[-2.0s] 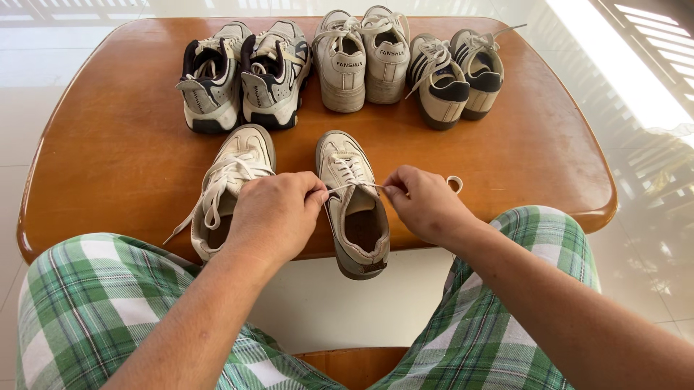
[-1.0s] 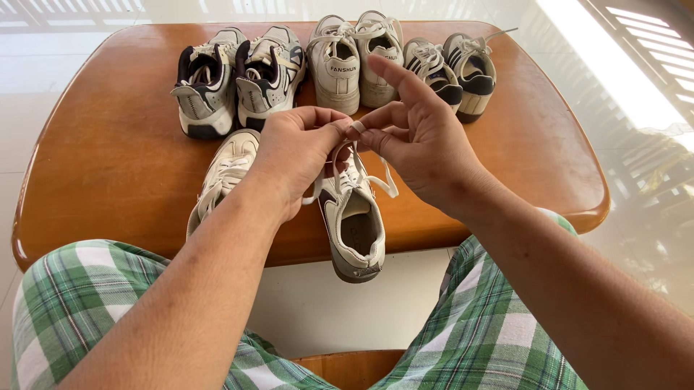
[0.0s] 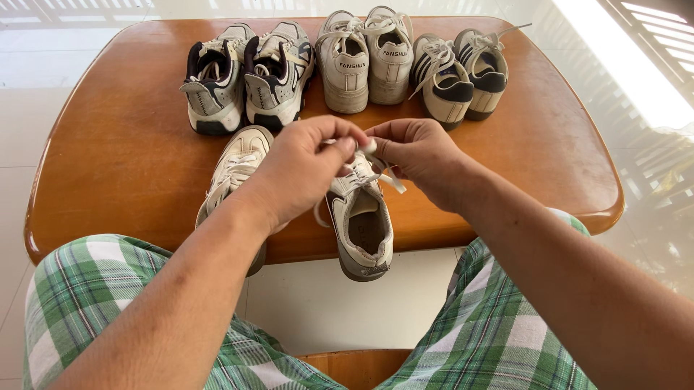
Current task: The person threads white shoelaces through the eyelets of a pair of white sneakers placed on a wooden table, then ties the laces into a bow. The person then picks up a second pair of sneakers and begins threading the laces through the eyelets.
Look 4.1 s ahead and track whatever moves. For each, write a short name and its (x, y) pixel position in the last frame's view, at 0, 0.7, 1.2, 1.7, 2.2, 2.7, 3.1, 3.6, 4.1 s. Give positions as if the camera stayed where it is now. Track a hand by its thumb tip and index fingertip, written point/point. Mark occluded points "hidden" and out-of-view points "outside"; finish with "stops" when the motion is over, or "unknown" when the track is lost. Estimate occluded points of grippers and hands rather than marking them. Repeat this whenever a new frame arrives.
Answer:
cream sneaker with brown sole: (359, 214) (360, 212) (359, 206) (360, 203) (356, 194) (356, 190) (357, 195) stops
left hand: (351, 147)/(365, 153) (359, 155)/(364, 153) (297, 211)/(305, 217) (354, 206)/(347, 191) (367, 218)/(365, 213) (366, 223)/(361, 204) (366, 225)/(367, 225) (378, 247)/(368, 243) (379, 282)/(359, 233)
right hand: (366, 141)/(360, 146) (386, 151)/(378, 159) (436, 181)/(436, 184) (388, 190)/(386, 185) (386, 198)/(382, 205) (374, 217)/(372, 210) (386, 222)/(387, 221) (379, 225)/(390, 225) (379, 215)/(399, 185)

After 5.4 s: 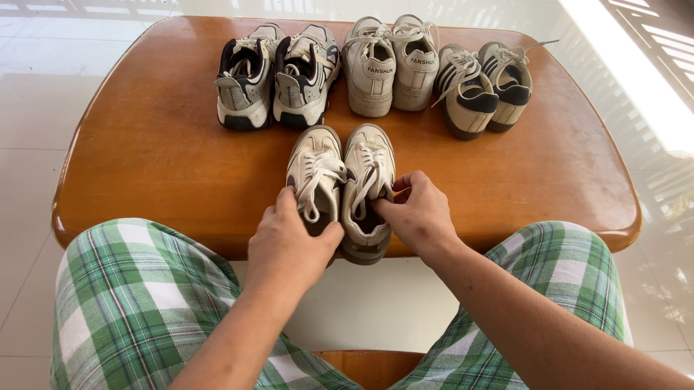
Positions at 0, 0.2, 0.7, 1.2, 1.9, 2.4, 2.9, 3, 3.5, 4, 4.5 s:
cream sneaker with brown sole: (368, 192) (377, 184) (381, 140) (379, 129) (318, 40) (313, 43) (306, 54) stops
cream sneaker with brown sole: (314, 184) (327, 178) (329, 163) (333, 169) (260, 14) (276, 62) (264, 52) stops
white and black running sneaker: (247, 78) (247, 78) (247, 49) (231, 71) (250, 171) (257, 168) (276, 164) (285, 163) (325, 173) (330, 178) (325, 185)
white and black running sneaker: (305, 77) (305, 77) (298, 73) (289, 81) (318, 169) (325, 163) (339, 161) (346, 168) (388, 184) (393, 188) (399, 196)
long white shoelace: hidden hidden hidden hidden hidden hidden hidden hidden (330, 203) (333, 209) (326, 164)
left hand: (332, 228)/(283, 191) (348, 211)/(301, 184) (281, 114)/(265, 67) (279, 118)/(264, 94) (327, 243)/(315, 215) (339, 241)/(326, 216) (317, 245)/(330, 209) (314, 247)/(334, 212) (343, 254)/(363, 219) (353, 251)/(353, 242) (345, 243)/(336, 207)
right hand: (380, 204)/(399, 191) (377, 200)/(404, 174) (324, 238)/(336, 217) (345, 251)/(369, 224) (277, 27)/outside (296, 116)/(311, 86) (328, 173)/(365, 123) (342, 209)/(377, 160) (422, 219)/(422, 191) (405, 219)/(406, 180) (419, 216)/(417, 183)

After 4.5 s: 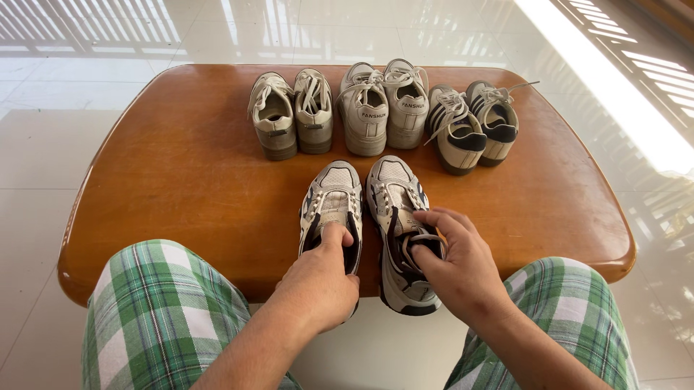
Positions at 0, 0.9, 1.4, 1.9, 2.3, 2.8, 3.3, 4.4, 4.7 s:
white and black running sneaker: (330, 225) (320, 250) (320, 250) (320, 250) (320, 250) (320, 250) (320, 250) (320, 225) (319, 225)
long white shoelace: (330, 204) (311, 105) (323, 124) (318, 78) (359, 117) (251, 119) (240, 185) (290, 228) (288, 225)
left hand: (350, 277)/(341, 241) (150, 49)/(144, 49) outside outside (320, 118)/(333, 120) outside/(3, 38) (380, 190)/(385, 180) (332, 174)/(338, 178) (339, 176)/(344, 180)
right hand: (421, 248)/(417, 215) (441, 144)/(453, 180) (289, 208)/(281, 170) (432, 139)/(429, 175) (392, 118)/(394, 159) (503, 169)/(502, 195) (373, 178)/(367, 186) (353, 197)/(361, 193) (351, 194)/(358, 191)

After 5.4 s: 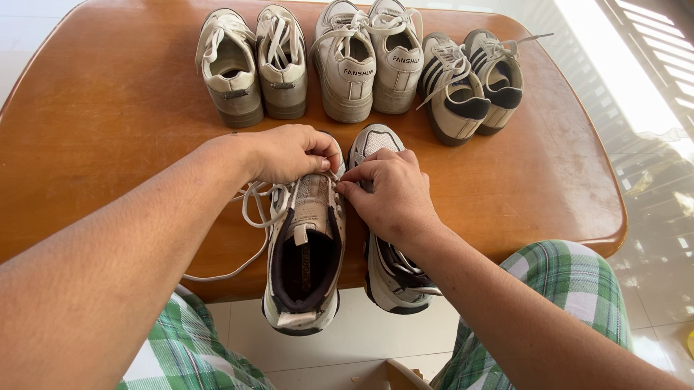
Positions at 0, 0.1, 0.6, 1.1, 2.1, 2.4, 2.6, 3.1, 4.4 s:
white and black running sneaker: (306, 236) (306, 236) (312, 238) (320, 242) (327, 240) stops
long white shoelace: (254, 211) (253, 211) (182, 198) (237, 186) (262, 178) (313, 151) (318, 163) (320, 157) (293, 204)
left hand: (331, 170)/(336, 175) (331, 170)/(336, 175) (316, 194)/(303, 170) (303, 210)/(304, 194) (307, 206)/(292, 177) (310, 210)/(293, 182) (309, 209)/(292, 182) (287, 192)/(280, 185) (309, 142)/(300, 156)
right hand: (341, 189)/(347, 184) (341, 189)/(347, 184) (348, 189)/(356, 191) (406, 224)/(409, 228) (504, 172)/(473, 185) outside/(656, 71) (691, 70)/(616, 86) (395, 201)/(402, 197) (342, 203)/(355, 177)

